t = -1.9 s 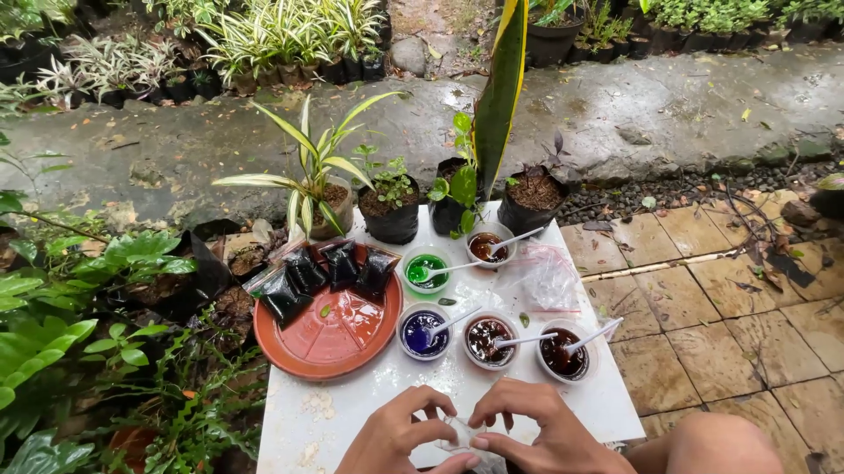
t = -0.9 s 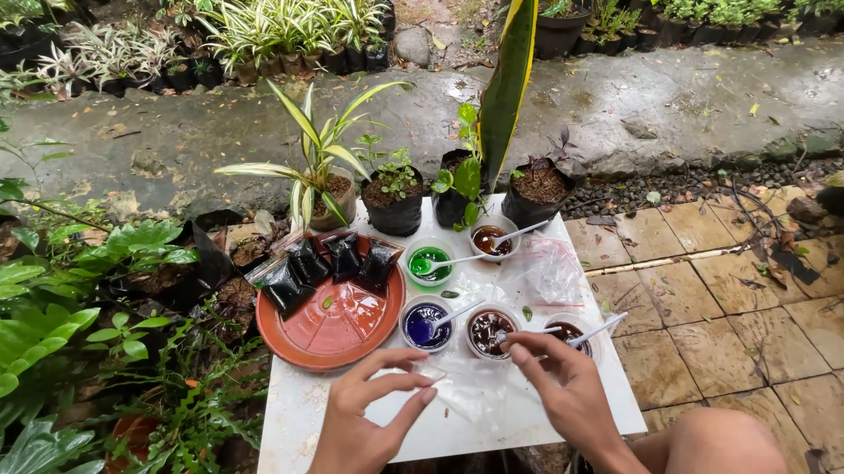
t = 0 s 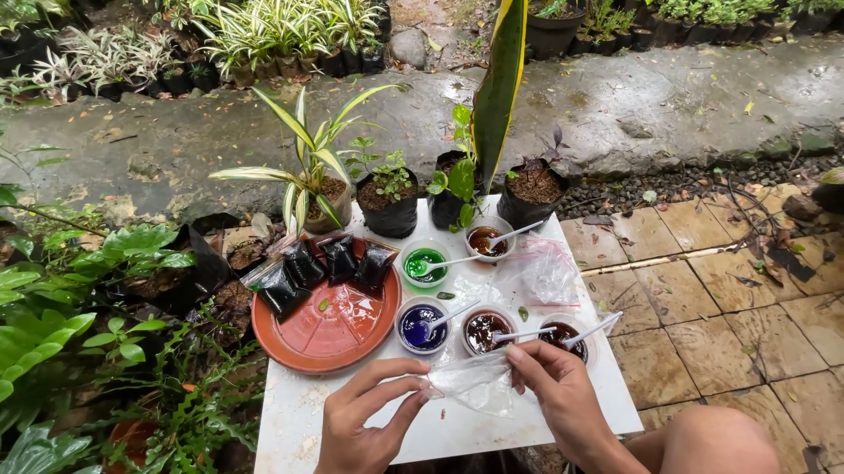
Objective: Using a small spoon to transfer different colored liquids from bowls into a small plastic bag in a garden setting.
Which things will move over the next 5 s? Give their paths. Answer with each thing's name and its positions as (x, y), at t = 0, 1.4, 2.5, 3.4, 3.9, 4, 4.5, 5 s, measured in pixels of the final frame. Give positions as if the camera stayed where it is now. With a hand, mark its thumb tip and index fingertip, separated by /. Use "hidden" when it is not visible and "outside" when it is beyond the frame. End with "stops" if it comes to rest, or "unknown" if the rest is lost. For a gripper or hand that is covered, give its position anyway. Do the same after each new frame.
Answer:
small clear zip bag: (471, 382) (450, 380) (446, 436) (460, 418) (462, 421) (462, 421) (459, 430) (464, 424)
left hand: (426, 392)/(427, 384) (411, 379)/(408, 369) (459, 460)/(445, 413) (455, 436)/(450, 435) (456, 444)/(454, 443) (458, 447)/(454, 449) (452, 442)/(448, 438) (449, 431)/(454, 409)
right hand: (512, 352)/(506, 367) (476, 407)/(484, 422) (449, 457)/(462, 445) (459, 447)/(472, 433) (461, 448)/(477, 436) (462, 452)/(478, 437) (473, 439)/(476, 429) (480, 426)/(483, 416)

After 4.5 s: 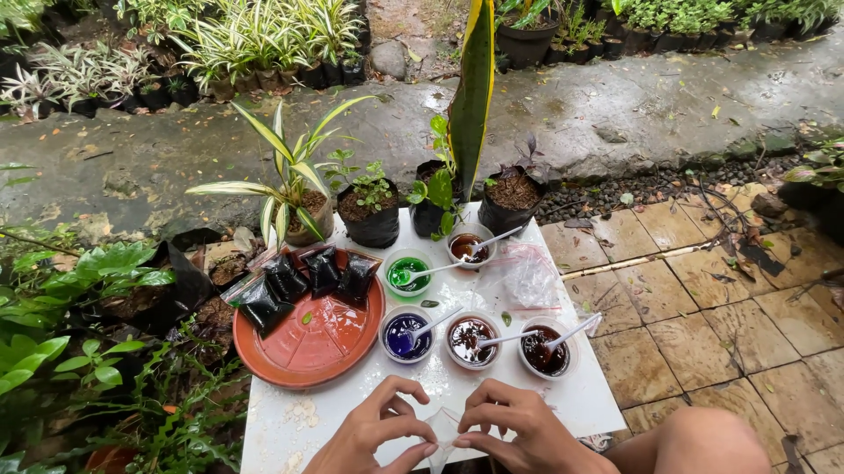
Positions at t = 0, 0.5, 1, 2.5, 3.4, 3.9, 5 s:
small clear zip bag: (443, 435) (447, 428) (444, 416) (453, 403) (450, 407) (450, 407) (443, 410)
left hand: (437, 447)/(433, 443) (433, 435)/(437, 413) (430, 426)/(424, 390) (449, 437)/(428, 382) (440, 422)/(428, 380) (433, 419)/(424, 384) (423, 412)/(416, 382)
right hand: (458, 443)/(461, 433) (464, 429)/(466, 419) (465, 437)/(462, 407) (475, 423)/(478, 395) (469, 413)/(470, 376) (467, 426)/(470, 390) (645, 322)/(668, 275)

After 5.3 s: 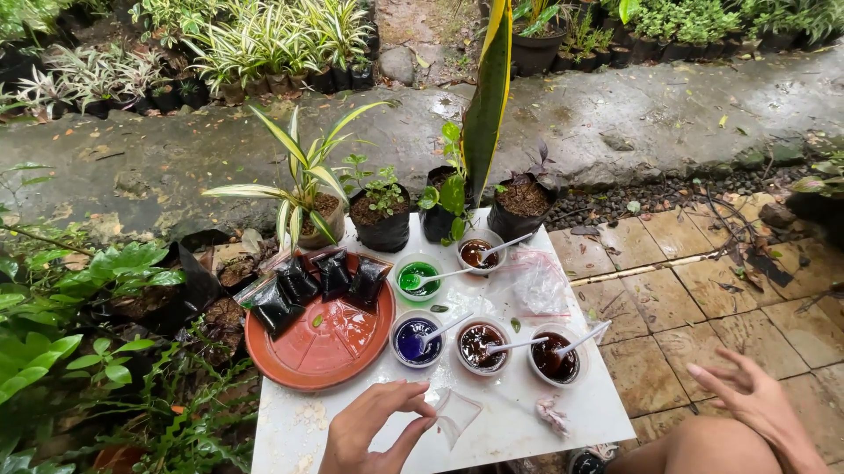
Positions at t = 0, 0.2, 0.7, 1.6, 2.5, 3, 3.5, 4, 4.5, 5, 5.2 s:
small clear zip bag: (455, 413) (454, 411) (451, 410) (448, 408) (426, 384) stops
plastic cup of dark red liquid: (481, 346) (481, 346) (481, 346) (481, 346) (481, 346) (477, 350) (480, 362) (480, 396) (472, 403) stops
white plastic spoon: (516, 345) (516, 345) (516, 345) (516, 345) (516, 345) (491, 353) (493, 366) (494, 396) stops
left hand: (435, 417)/(427, 382) (434, 414)/(426, 380) (432, 414)/(424, 379) (430, 414)/(422, 380) (410, 389)/(408, 352) (409, 394)/(408, 354) (410, 392)/(409, 351) (412, 392)/(411, 353) (413, 394)/(416, 357) (412, 397)/(408, 353) (411, 396)/(408, 353)
right hand: (695, 366)/(719, 347) (681, 377)/(688, 360) (683, 467)/(667, 416) (722, 383)/(770, 331) (467, 384)/(487, 296) (460, 378)/(472, 295) (462, 390)/(473, 303) (463, 429)/(469, 333) (457, 436)/(460, 341) (456, 447)/(463, 337) (465, 429)/(481, 331)

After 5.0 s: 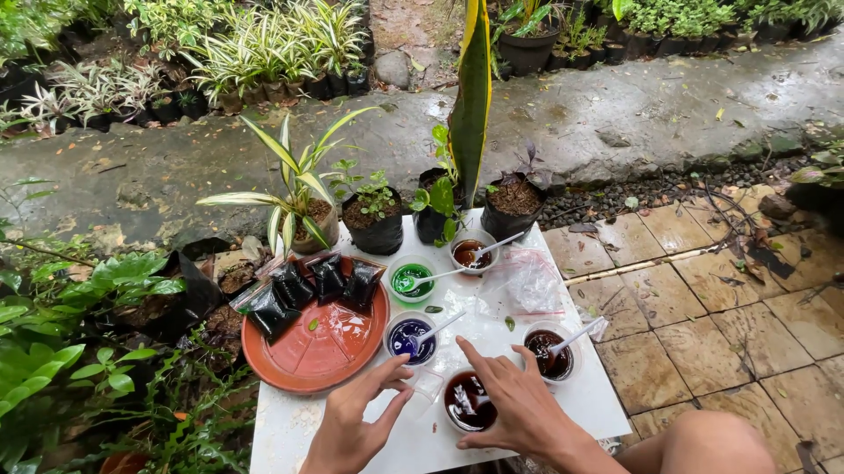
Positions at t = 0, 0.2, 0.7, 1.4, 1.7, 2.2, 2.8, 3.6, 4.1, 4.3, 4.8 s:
white plastic spoon: (495, 396) (496, 396) (499, 396) (499, 387) (496, 378) (491, 376) (482, 369) (494, 361) (502, 345) (489, 350) (499, 343)
left hand: (410, 397)/(404, 354) (409, 396)/(404, 353) (412, 397)/(413, 365) (410, 395)/(411, 377) (411, 396)/(411, 377) (408, 399)/(409, 387) (407, 399)/(406, 384) (402, 392)/(408, 380) (414, 391)/(416, 357) stops
right hand: (456, 447)/(460, 337) (464, 428)/(478, 331) (489, 393)/(513, 383) (492, 388)/(504, 387) (491, 378)/(498, 377) (484, 380)/(489, 376) (479, 368)/(479, 371) (504, 347)/(502, 353) (522, 328)/(515, 331) (509, 343)/(502, 340) (524, 346)/(514, 333)

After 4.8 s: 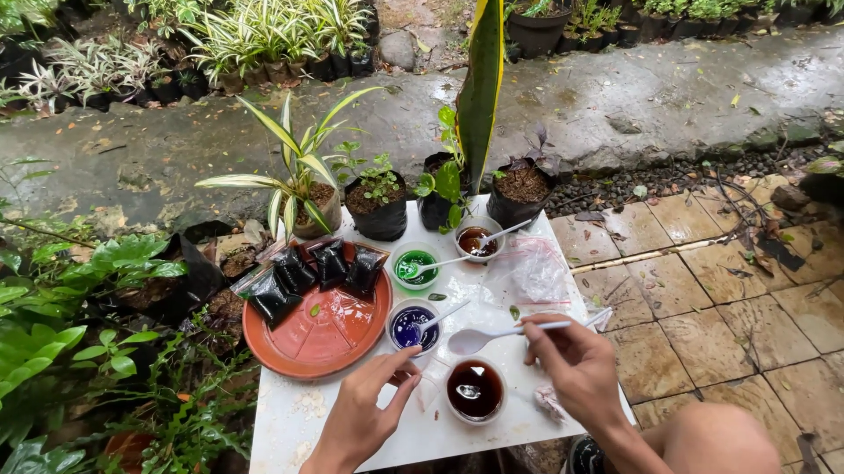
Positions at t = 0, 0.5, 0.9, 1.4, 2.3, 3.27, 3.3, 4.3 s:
white plastic spoon: (505, 333) (506, 356) (500, 359) (502, 362) (510, 340) (515, 334) (514, 335) (502, 361)
left hand: (418, 381)/(421, 347) (409, 380)/(421, 365) (404, 381)/(415, 371) (408, 384)/(420, 373) (420, 381)/(425, 347) (418, 380)/(426, 351) (417, 380)/(426, 353) (415, 382)/(422, 372)
right hand: (530, 336)/(520, 323) (523, 343)/(517, 344) (511, 347)/(508, 350) (504, 353)/(502, 357) (533, 332)/(526, 330) (538, 324)/(532, 326) (536, 325)/(530, 327) (503, 354)/(501, 357)

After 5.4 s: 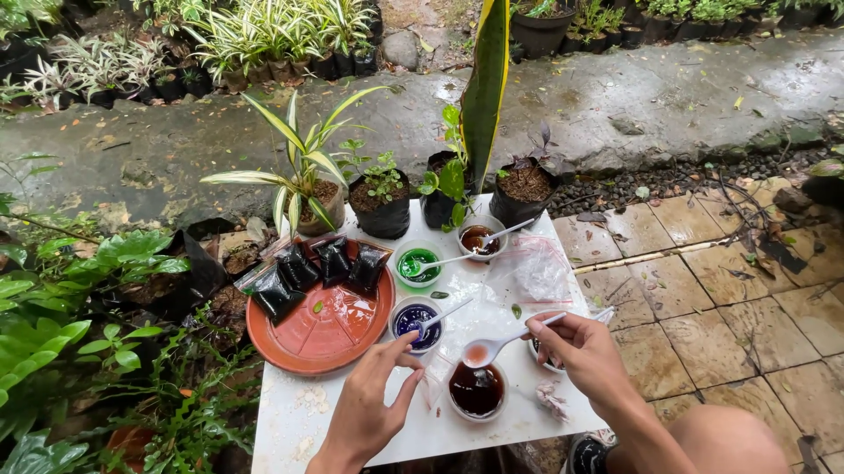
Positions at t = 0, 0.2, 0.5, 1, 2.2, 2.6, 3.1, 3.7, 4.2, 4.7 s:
white plastic spoon: (510, 337) (497, 337) (477, 360) (463, 368) (510, 352) (502, 362) (505, 361) (515, 348) (498, 344) (502, 351)
left hand: (422, 375)/(416, 331) (423, 375)/(417, 330) (419, 374)/(413, 330) (424, 382)/(418, 336) (422, 380)/(424, 351) (424, 382)/(425, 374) stops
right hand: (529, 326)/(525, 326) (517, 329)/(510, 326) (489, 367)/(483, 355) (482, 379)/(473, 367) (525, 342)/(521, 341) (511, 350)/(509, 356) (507, 353)/(504, 355) (531, 334)/(527, 336) (520, 347)/(512, 338) (527, 356)/(518, 346)

